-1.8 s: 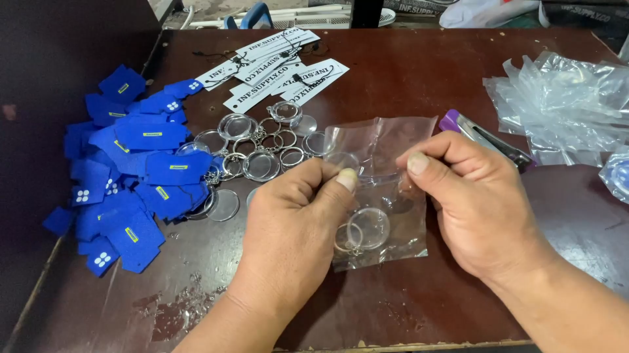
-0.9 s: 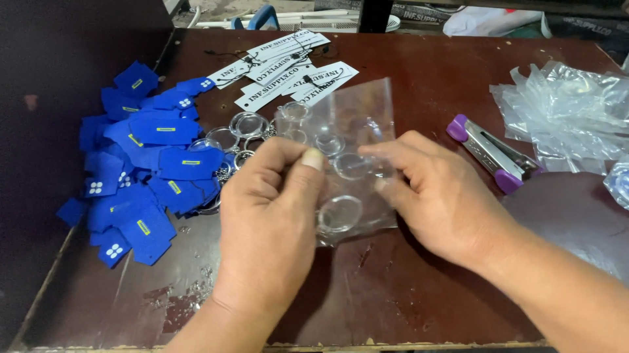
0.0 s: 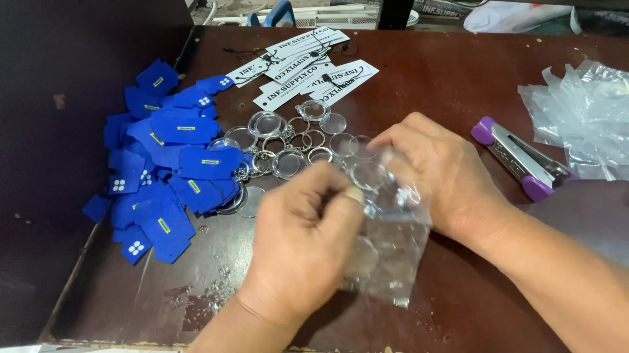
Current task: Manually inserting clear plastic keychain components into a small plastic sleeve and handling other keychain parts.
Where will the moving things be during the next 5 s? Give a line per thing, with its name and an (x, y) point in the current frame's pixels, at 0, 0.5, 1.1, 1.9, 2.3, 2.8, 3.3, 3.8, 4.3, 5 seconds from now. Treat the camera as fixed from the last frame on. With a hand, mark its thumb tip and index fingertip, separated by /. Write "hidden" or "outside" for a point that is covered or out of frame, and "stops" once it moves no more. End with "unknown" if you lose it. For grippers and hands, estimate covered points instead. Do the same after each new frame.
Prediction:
clear plastic sleeve with keychain inside: (381, 226) (374, 208) (348, 181) (352, 189) (353, 187) (375, 197) (390, 217) (391, 215) (393, 212) (379, 209)
clear round plastic disc: (370, 174) (374, 169) (387, 161) (377, 149) (392, 137) (445, 137) (435, 138) (413, 159) (426, 136) (426, 150)
left hand: (349, 195)/(351, 215) (342, 184)/(344, 204) (316, 171)/(322, 195) (324, 172)/(323, 200) (325, 171)/(326, 197) (342, 179)/(346, 200) (366, 187)/(365, 212) (365, 173)/(360, 213) (365, 172)/(365, 210) (351, 170)/(369, 172)
right hand: (383, 155)/(372, 154) (374, 160)/(375, 143) (396, 151)/(396, 156) (373, 152)/(364, 145) (383, 132)/(404, 142) (452, 132)/(450, 133) (447, 131)/(443, 132) (418, 149)/(409, 155) (435, 126)/(430, 125) (437, 140)/(431, 144)

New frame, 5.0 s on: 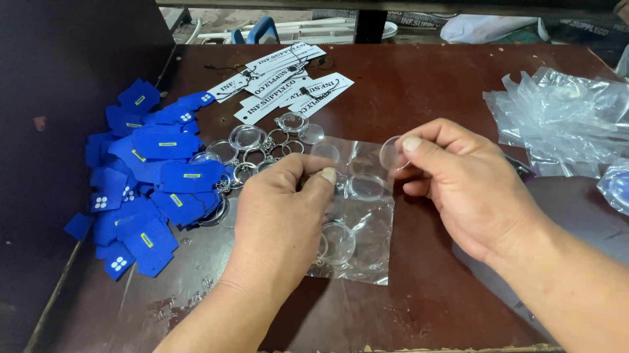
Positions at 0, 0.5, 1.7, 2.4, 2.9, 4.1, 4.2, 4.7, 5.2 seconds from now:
clear round plastic disc: (396, 154) (397, 138) (386, 153) (381, 152) (379, 149) (402, 149) (406, 140) (372, 172) (374, 168)
left hand: (325, 176)/(343, 177) (336, 168)/(342, 189) (342, 165)/(343, 178) (332, 159)/(339, 176) (332, 160)/(339, 176) (337, 159)/(341, 185) stops
right hand: (406, 144)/(400, 148) (408, 135)/(406, 134) (391, 142)/(386, 153) (393, 142)/(386, 137) (387, 142)/(380, 148) (406, 151)/(403, 137) (416, 141)/(417, 133) (380, 166)/(379, 164) (373, 157)/(378, 150)

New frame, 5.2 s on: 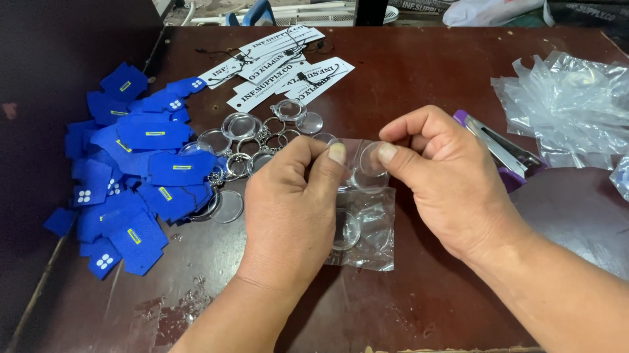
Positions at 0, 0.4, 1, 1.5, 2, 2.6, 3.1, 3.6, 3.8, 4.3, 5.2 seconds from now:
clear plastic sleeve with keychain inside: (361, 206) (368, 190) (356, 190) (354, 176) (355, 176) (359, 187) (361, 187) stops
clear round plastic disc: (375, 160) (376, 146) (376, 161) (389, 144) (391, 149) (379, 138) (373, 150) (405, 174) (407, 174) (408, 180) (418, 118)
left hand: (336, 150)/(342, 176) (343, 126)/(343, 164) (338, 130)/(345, 158) (323, 126)/(339, 146) (326, 129)/(339, 147) (333, 136)/(342, 160) stops
right hand: (375, 148)/(380, 140) (377, 138)/(379, 107) (377, 151)/(375, 134) (388, 151)/(385, 131) (392, 152)/(383, 147) (387, 138)/(379, 125) (379, 152)/(376, 127) (389, 183)/(386, 154) (402, 189)/(402, 151) (397, 187)/(404, 164) (418, 111)/(435, 104)

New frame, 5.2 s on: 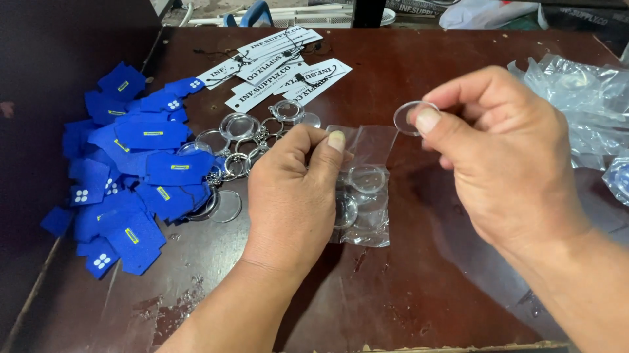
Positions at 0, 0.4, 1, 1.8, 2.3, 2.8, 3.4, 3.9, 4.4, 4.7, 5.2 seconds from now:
clear round plastic disc: (415, 118) (389, 112) (373, 125) (367, 176) (407, 144) (390, 155) (392, 150) (382, 159) (385, 158) (398, 142) (382, 150)
right hand: (415, 111)/(431, 104) (395, 103)/(402, 92) (378, 117)/(381, 112) (372, 165)/(368, 163) (414, 132)/(415, 129) (393, 156)/(403, 155) (395, 151)/(399, 146) (384, 156)/(381, 155) (386, 155)/(384, 154) (407, 142)/(408, 134) (388, 148)/(383, 149)

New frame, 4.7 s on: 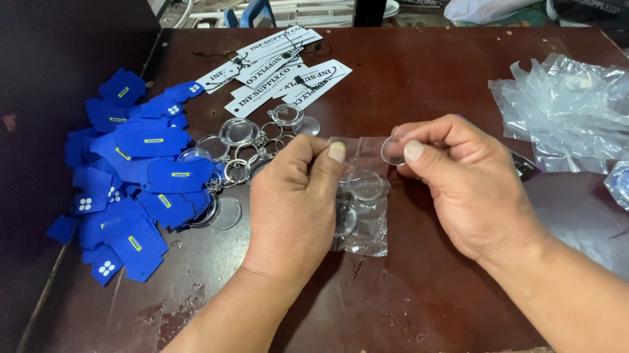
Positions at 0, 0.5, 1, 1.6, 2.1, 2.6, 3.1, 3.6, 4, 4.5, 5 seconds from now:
clear plastic sleeve with keychain inside: (359, 196) (363, 198) (360, 196) (361, 199) (371, 189) (381, 182) (379, 185) (377, 201) (378, 200) (373, 203) (374, 215)
clear round plastic disc: (396, 150) (380, 157) (378, 171) (370, 188) (390, 164) (399, 159) (400, 161) (394, 174) (399, 153) (400, 153) (424, 133)
left hand: (337, 147)/(343, 171) (343, 151)/(343, 177) (332, 146)/(338, 170) (334, 145)/(341, 170) (338, 156)/(343, 158) (345, 162)/(347, 132) (352, 168)/(353, 111) (358, 167)/(359, 172) (356, 166)/(355, 180) (349, 162)/(350, 177) (358, 168)/(357, 184)
right hand: (405, 150)/(406, 142) (386, 155)/(381, 156) (390, 176)/(388, 163) (379, 189)/(375, 182) (396, 161)/(393, 155) (406, 157)/(404, 151) (404, 158)/(401, 154) (401, 171)/(397, 166) (407, 151)/(405, 148) (405, 152)/(403, 148) (431, 135)/(433, 135)

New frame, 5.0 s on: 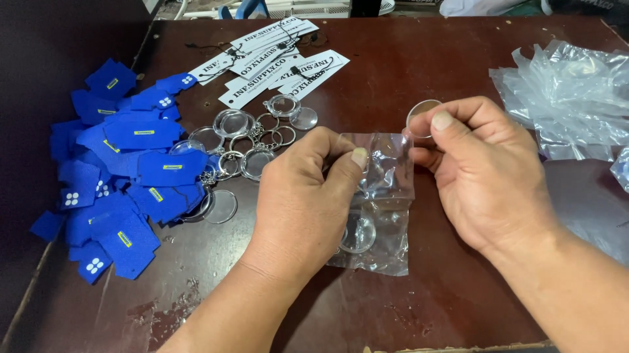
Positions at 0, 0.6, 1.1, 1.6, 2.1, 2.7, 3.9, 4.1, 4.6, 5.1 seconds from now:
clear round plastic disc: (425, 119) (392, 139) (386, 162) (398, 145) (401, 137) (398, 141) (392, 153) (393, 150) (399, 153) (401, 146)
right hand: (432, 121)/(435, 120) (397, 138)/(396, 133) (388, 158)/(381, 125) (405, 135)/(395, 133) (398, 147)/(396, 126) (409, 133)/(399, 137) (400, 138)/(393, 150) (402, 137)/(394, 149) (404, 138)/(395, 141) (410, 134)/(402, 137)

